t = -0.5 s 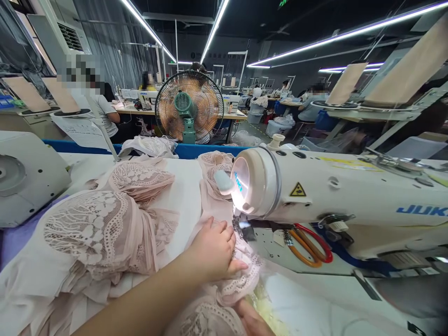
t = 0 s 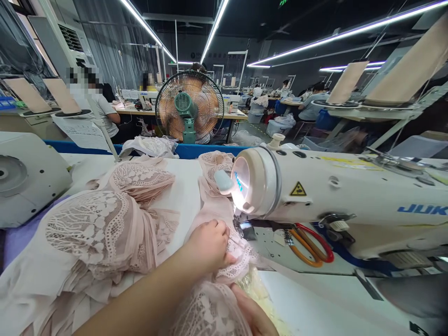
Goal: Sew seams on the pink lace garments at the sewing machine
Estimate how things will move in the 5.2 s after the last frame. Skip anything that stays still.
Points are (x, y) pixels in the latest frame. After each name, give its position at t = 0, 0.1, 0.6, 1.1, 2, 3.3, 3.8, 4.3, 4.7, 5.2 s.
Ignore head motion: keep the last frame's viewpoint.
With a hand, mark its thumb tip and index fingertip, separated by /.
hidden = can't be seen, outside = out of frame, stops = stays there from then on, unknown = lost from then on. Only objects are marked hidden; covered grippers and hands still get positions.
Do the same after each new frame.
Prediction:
pink lace bra: (223, 275) (223, 276) (214, 274) (214, 269) (210, 255) (202, 257) (211, 266) (210, 254) (210, 248) (212, 243)
left hand: (235, 261)/(226, 238) (230, 260)/(231, 244) (218, 273)/(226, 275) (238, 295)/(238, 277) (232, 260)/(235, 256) (225, 227)/(228, 229) (229, 270)/(227, 262) (213, 232)/(212, 231) (220, 256)/(228, 249) (236, 254)/(228, 248)

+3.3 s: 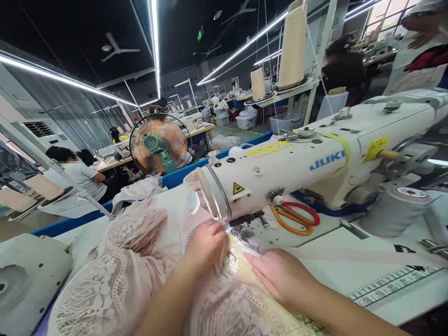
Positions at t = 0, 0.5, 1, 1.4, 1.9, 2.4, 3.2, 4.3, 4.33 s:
pink lace bra: (214, 280) (222, 285) (218, 273) (218, 267) (218, 262) (217, 260) (214, 255) (217, 242) (217, 242)
left hand: (222, 241)/(228, 241) (238, 281)/(234, 274) (214, 250)/(212, 250) (228, 271)/(235, 261) (239, 263)/(234, 259) (238, 255)/(234, 248) (229, 253)/(232, 243) (222, 273)/(212, 230) (221, 271)/(211, 228)
right hand: (255, 265)/(253, 268) (290, 283)/(276, 268) unknown

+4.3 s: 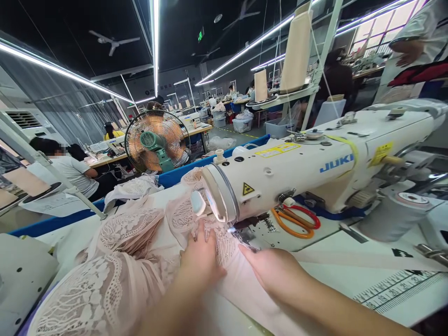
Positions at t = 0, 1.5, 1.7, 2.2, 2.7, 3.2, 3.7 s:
pink lace bra: (217, 245) (214, 239) (212, 237) (206, 227) (203, 224) (199, 219) (195, 215)
left hand: (222, 275)/(211, 230) (269, 334)/(260, 282) (254, 316)/(253, 272) (227, 280)/(239, 261) (249, 285)/(248, 264) (241, 278)/(242, 254) (234, 262)/(232, 240)
right hand: (263, 270)/(241, 245) (293, 313)/(273, 303) (285, 302)/(263, 288) (263, 277)/(253, 272) (266, 275)/(252, 268) (258, 266)/(244, 250) (260, 271)/(247, 258)

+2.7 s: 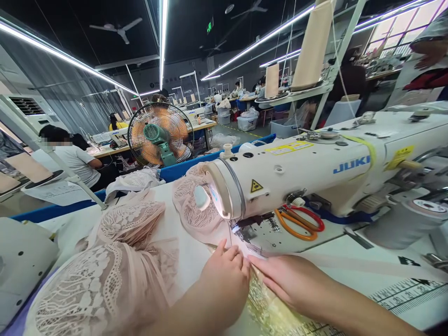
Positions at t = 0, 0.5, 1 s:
pink lace bra: (204, 219) (200, 214) (196, 210)
left hand: (249, 282)/(248, 261) (240, 275)/(242, 251) (234, 259)/(233, 237)
right hand: (266, 274)/(252, 266) (258, 264)/(244, 247) (260, 269)/(247, 255)

